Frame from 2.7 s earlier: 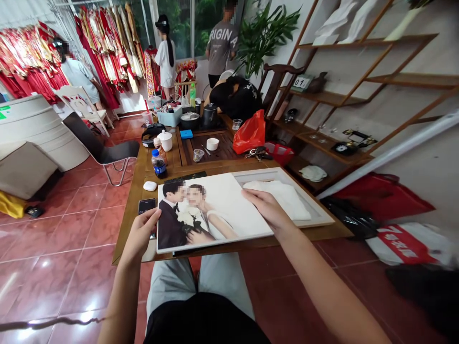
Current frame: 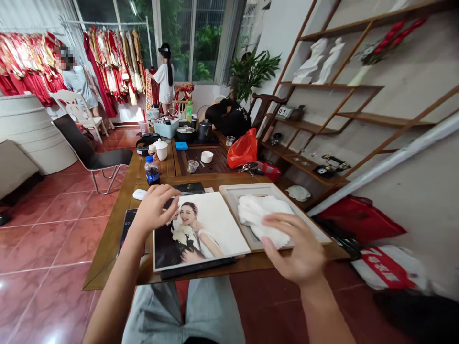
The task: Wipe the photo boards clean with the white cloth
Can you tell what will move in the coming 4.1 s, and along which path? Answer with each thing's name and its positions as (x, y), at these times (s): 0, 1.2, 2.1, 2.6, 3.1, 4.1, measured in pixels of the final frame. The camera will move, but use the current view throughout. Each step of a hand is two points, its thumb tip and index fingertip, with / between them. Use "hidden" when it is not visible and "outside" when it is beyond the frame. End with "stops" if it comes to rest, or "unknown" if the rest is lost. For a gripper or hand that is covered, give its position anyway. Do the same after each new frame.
white cloth: hidden (224, 232) (215, 213) (220, 229) (211, 207) (218, 223)
left hand: (177, 202)/(181, 201) (191, 237)/(188, 205) (190, 233)/(190, 206) (177, 211)/(180, 199) (178, 213)/(180, 200) (176, 210)/(174, 198)

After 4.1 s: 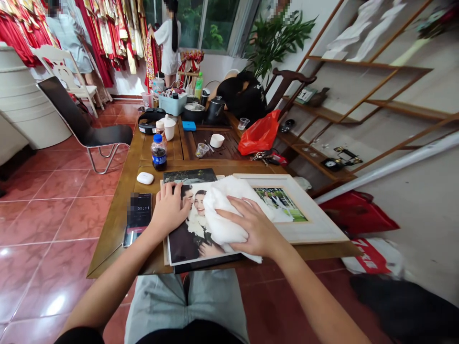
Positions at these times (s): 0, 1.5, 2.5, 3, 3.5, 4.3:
white cloth: (234, 214) (229, 195) (241, 223) (229, 198) (216, 189) (235, 217)
right hand: (226, 240)/(214, 212) (217, 214)/(216, 191) (233, 252)/(222, 223) (216, 215)/(214, 192) (201, 204)/(199, 182) (222, 249)/(214, 219)

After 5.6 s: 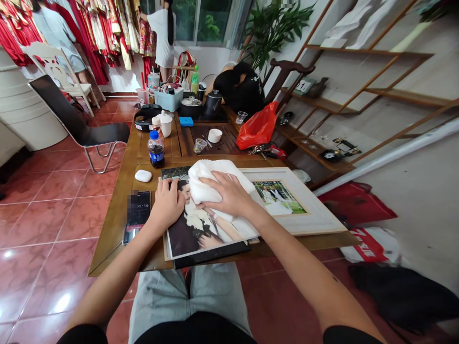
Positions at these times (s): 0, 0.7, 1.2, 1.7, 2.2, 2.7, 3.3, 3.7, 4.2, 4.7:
white cloth: (217, 184) (230, 197) (242, 215) (238, 207) (231, 188) (217, 187) (221, 209) (225, 204) (229, 195) (220, 226)
right hand: (200, 204)/(197, 181) (216, 219)/(212, 194) (231, 241)/(224, 212) (230, 230)/(226, 203) (217, 199)/(215, 178) (201, 207)/(199, 182) (210, 247)/(201, 215) (214, 234)/(205, 206) (215, 214)/(214, 190) (211, 274)/(195, 235)

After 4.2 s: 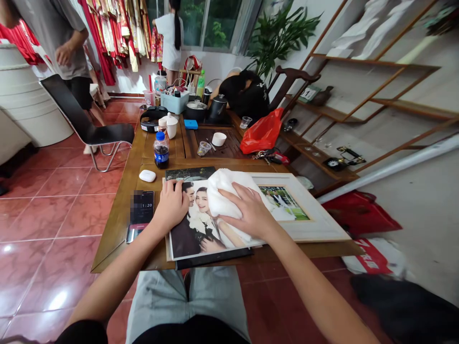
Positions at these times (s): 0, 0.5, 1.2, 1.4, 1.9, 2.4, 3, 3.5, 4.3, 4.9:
white cloth: (233, 198) (223, 229) (228, 239) (253, 234) (238, 230) (227, 227) (238, 210) (227, 201) (212, 189) (234, 189)
right hand: (218, 216)/(217, 192) (213, 276)/(198, 236) (217, 287)/(204, 247) (238, 269)/(229, 238) (220, 264)/(212, 230) (211, 261)/(204, 226) (217, 230)/(217, 204) (210, 225)/(208, 198) (204, 215)/(193, 190) (223, 203)/(218, 182)

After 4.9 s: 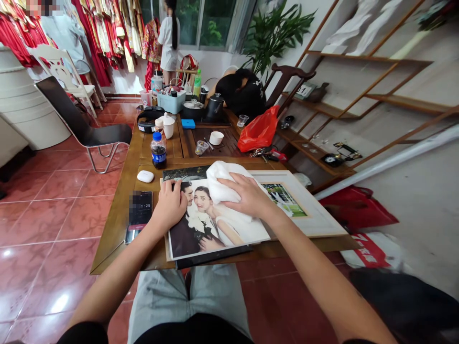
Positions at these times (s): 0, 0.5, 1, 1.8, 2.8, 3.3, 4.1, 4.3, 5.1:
white cloth: (231, 187) (245, 208) (236, 220) (249, 220) (237, 201) (217, 190) (229, 189) (220, 194) (230, 197)
right hand: (221, 202)/(215, 181) (236, 231)/(230, 206) (223, 256)/(212, 225) (235, 244)/(229, 218) (220, 217)/(220, 193) (202, 215)/(196, 189) (214, 205)/(211, 184) (205, 217)/(200, 192) (211, 214)/(211, 191)

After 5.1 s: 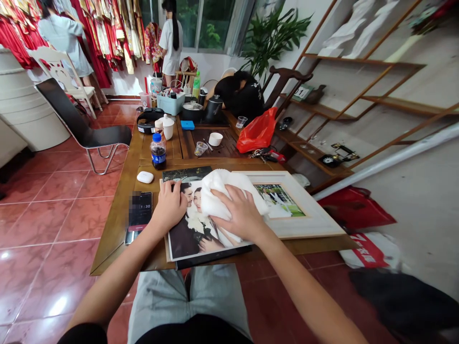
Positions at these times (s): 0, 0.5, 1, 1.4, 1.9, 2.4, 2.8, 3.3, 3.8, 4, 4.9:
white cloth: (229, 198) (225, 206) (238, 209) (221, 218) (249, 215) (217, 229) (222, 229) (251, 222) (220, 220) (225, 216) (217, 200)
right hand: (210, 215)/(210, 192) (210, 230)/(205, 203) (217, 228)/(217, 203) (201, 248)/(195, 215) (232, 235)/(233, 210) (197, 278)/(186, 239) (205, 273)/(197, 236) (233, 242)/(230, 217) (198, 252)/(192, 218) (205, 246)/(202, 215) (197, 224)/(194, 197)

